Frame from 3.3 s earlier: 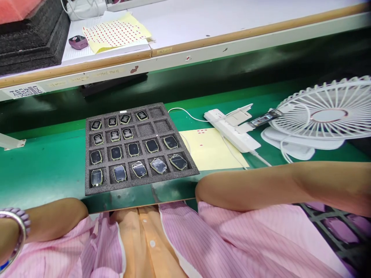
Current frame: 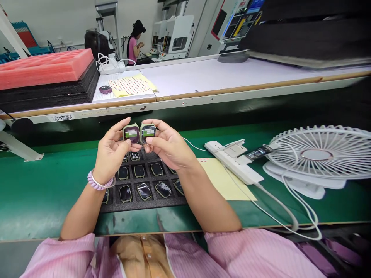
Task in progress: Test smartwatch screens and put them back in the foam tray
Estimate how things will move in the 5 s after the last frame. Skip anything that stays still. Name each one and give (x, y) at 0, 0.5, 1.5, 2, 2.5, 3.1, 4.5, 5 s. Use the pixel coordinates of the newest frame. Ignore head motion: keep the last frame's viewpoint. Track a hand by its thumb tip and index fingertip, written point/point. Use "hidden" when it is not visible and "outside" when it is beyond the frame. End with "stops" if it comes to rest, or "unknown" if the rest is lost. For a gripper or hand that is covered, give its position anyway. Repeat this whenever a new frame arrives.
pale green smartwatch: (131, 134) (132, 134) (113, 63) (110, 69) (113, 96) (117, 105) hidden hidden
pale green smartwatch: (148, 134) (148, 133) (141, 60) (139, 68) (139, 93) (143, 103) hidden hidden
left hand: (134, 139)/(130, 119) (131, 137)/(130, 118) (129, 81)/(110, 35) (129, 85)/(108, 42) (129, 111)/(113, 71) (130, 111)/(116, 86) unknown
right hand: (143, 140)/(143, 124) (141, 136)/(142, 123) (136, 72)/(130, 44) (137, 83)/(130, 48) (139, 96)/(130, 76) (140, 108)/(134, 88) unknown

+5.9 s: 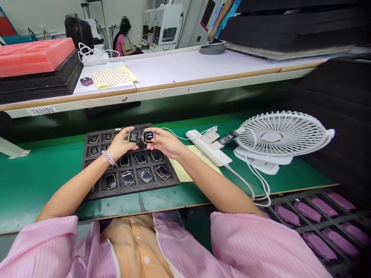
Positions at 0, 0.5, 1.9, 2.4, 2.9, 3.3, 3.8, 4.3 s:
pale green smartwatch: (133, 136) (136, 142) hidden (129, 144) stops
pale green smartwatch: (89, 164) (89, 164) (87, 129) (98, 127) stops
pale green smartwatch: hidden hidden (109, 146) (118, 123) (113, 127) stops
left hand: (136, 144)/(135, 129) (139, 148)/(138, 136) (91, 125)/(94, 123) (108, 129)/(104, 120) stops
right hand: (148, 141)/(145, 132) (151, 145)/(146, 136) (105, 145)/(111, 144) (117, 125)/(115, 118) (116, 128)/(110, 118) stops

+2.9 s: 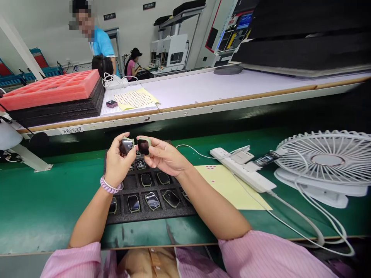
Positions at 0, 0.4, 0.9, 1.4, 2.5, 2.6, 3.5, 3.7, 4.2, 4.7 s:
pale green smartwatch: (126, 146) (126, 146) (126, 146) (126, 146) (127, 147) (128, 147) (127, 146) (126, 146) (132, 144) (134, 146)
left hand: (136, 147)/(130, 135) (136, 148)/(130, 136) (135, 148)/(130, 137) (135, 150)/(131, 137) (137, 148)/(132, 137) (137, 148)/(132, 137) (138, 148)/(132, 137) (138, 148)/(130, 136) (134, 140)/(130, 134) (135, 148)/(133, 138)
right hand: (148, 149)/(138, 138) (148, 148)/(137, 138) (148, 150)/(138, 139) (150, 150)/(139, 138) (150, 150)/(140, 139) (151, 150)/(140, 138) (151, 150)/(139, 139) (148, 149)/(139, 138) (148, 138)/(145, 134) (147, 150)/(143, 137)

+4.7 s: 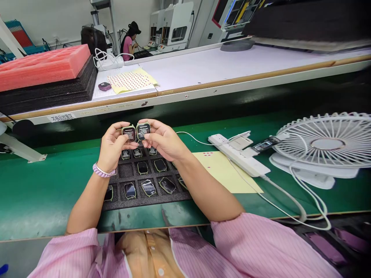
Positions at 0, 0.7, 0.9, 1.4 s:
right hand: (142, 138)/(138, 124) (142, 137)/(139, 124) (142, 138)/(139, 124) (143, 128)/(141, 124)

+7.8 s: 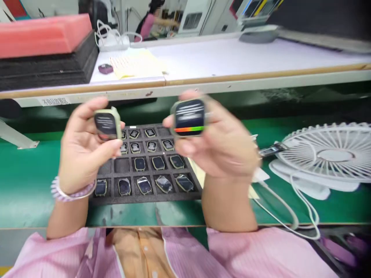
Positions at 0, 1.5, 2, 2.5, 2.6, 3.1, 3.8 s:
pale green smartwatch: (107, 124) (131, 119) (130, 86) (125, 55) (121, 46) outside outside
pale green smartwatch: (190, 117) (150, 120) (158, 85) (158, 52) (159, 41) outside hidden
left hand: (133, 142)/(113, 104) (130, 125)/(131, 101) (127, 102)/(128, 61) (124, 82)/(121, 17) (123, 75)/(121, 3) outside unknown
right hand: (176, 129)/(165, 101) (147, 128)/(146, 107) (148, 92)/(150, 68) (160, 71)/(150, 31) (156, 49)/(150, 19) unknown

